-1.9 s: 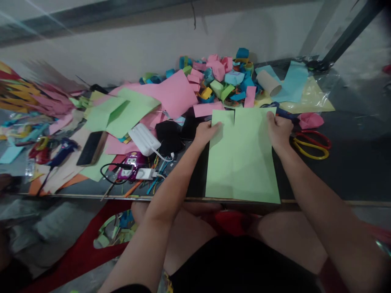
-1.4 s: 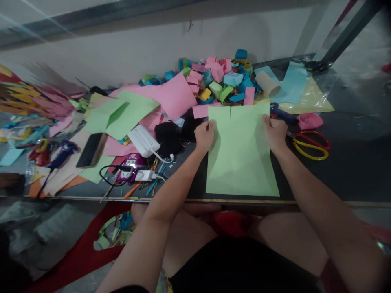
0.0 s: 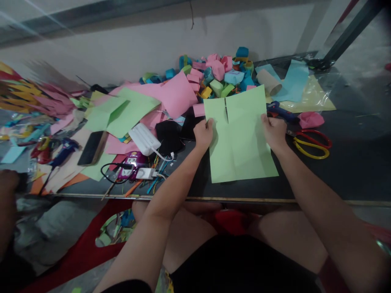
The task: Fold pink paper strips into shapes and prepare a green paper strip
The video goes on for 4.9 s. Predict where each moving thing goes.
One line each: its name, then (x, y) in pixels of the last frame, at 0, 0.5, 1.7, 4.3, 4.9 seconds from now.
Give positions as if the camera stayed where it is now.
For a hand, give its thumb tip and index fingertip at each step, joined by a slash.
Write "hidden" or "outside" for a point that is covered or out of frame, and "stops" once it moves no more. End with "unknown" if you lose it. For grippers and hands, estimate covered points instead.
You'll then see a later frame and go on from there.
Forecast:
wide green paper sheet: (239, 136) (244, 133) (249, 128) (252, 153) (237, 146)
left hand: (210, 118)/(207, 129) (215, 121)/(211, 130) (215, 118)/(209, 130) (217, 128)/(213, 129) unknown

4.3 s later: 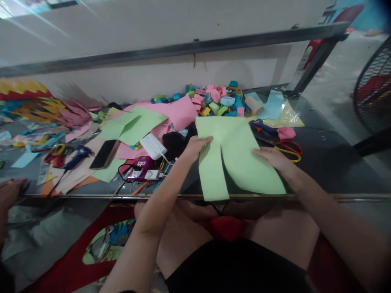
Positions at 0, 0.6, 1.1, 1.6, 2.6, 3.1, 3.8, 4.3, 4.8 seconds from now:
wide green paper sheet: (241, 156) (230, 151) (241, 167) (238, 156) (235, 160) (246, 167) (241, 159) (238, 165) (238, 164)

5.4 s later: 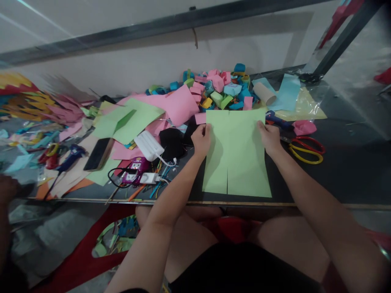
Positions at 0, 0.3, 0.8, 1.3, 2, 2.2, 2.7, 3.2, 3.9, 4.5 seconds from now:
wide green paper sheet: (243, 153) (243, 153) (244, 152) (245, 151) (246, 146) (247, 147) (253, 162) (252, 169) (232, 132) (253, 175)
narrow green paper strip: hidden hidden hidden hidden (197, 137) (176, 141) (169, 143) stops
left hand: (208, 123)/(210, 131) (208, 123)/(210, 130) (209, 121)/(211, 129) (208, 122)/(211, 129) (180, 114)/(185, 119) (166, 115)/(166, 120) (156, 124)/(148, 123) (213, 123)/(212, 123) (216, 116)/(217, 119) (239, 175)/(245, 177)
right hand: (256, 119)/(266, 133) (256, 119)/(265, 134) (257, 118)/(266, 134) (257, 118)/(266, 133) (266, 114)/(270, 131) (263, 115)/(269, 131) (246, 128)/(260, 138) (239, 139)/(255, 144) (242, 144)/(239, 137) (245, 139)/(243, 138)

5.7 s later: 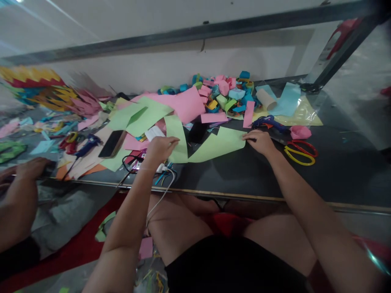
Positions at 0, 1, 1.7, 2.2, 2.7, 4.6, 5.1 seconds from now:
wide green paper sheet: (220, 144) (225, 161) stops
narrow green paper strip: (177, 138) (118, 82) (184, 107) (200, 113) stops
white charging cable: (173, 177) (173, 177) (173, 177) (173, 177) (173, 177) (173, 177) (175, 163)
left hand: (177, 141)/(179, 138) (133, 106)/(123, 95) (189, 118)/(184, 110) (181, 129)/(171, 125) (208, 127)/(208, 119) (161, 122)/(148, 121) (184, 144)/(173, 146)
right hand: (247, 139)/(241, 140) (230, 155)/(234, 139) (231, 157)/(232, 138) stops

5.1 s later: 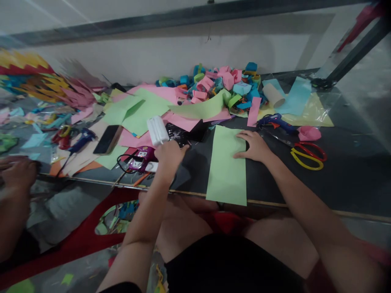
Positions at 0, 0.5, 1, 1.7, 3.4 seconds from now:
narrow green paper strip: (202, 108) (202, 108) (202, 108) (202, 108) (191, 30)
white charging cable: (173, 167) (166, 149) (165, 151) (170, 177) (172, 176)
pink paper strip: (220, 116) (220, 116) (220, 116) (220, 116) (200, 44)
left hand: (183, 142)/(172, 144) (181, 150)/(178, 154) (176, 155)/(173, 156) (172, 156)/(170, 156) (189, 53)/(182, 53)

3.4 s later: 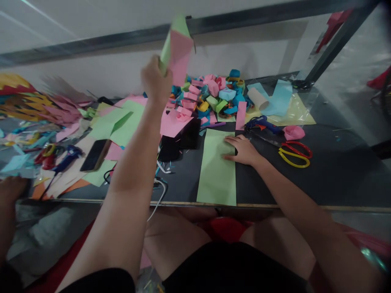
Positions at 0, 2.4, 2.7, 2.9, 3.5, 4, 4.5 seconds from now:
narrow green paper strip: (171, 45) (212, 126) stops
pink paper strip: (180, 57) (189, 120) (189, 120) (189, 120) (180, 92) (184, 109) (227, 122)
left hand: (170, 66)/(165, 66) (181, 136)/(169, 134) (162, 124)/(155, 125) (154, 125)/(151, 123) (177, 97)/(171, 95) (188, 99)/(191, 111) unknown

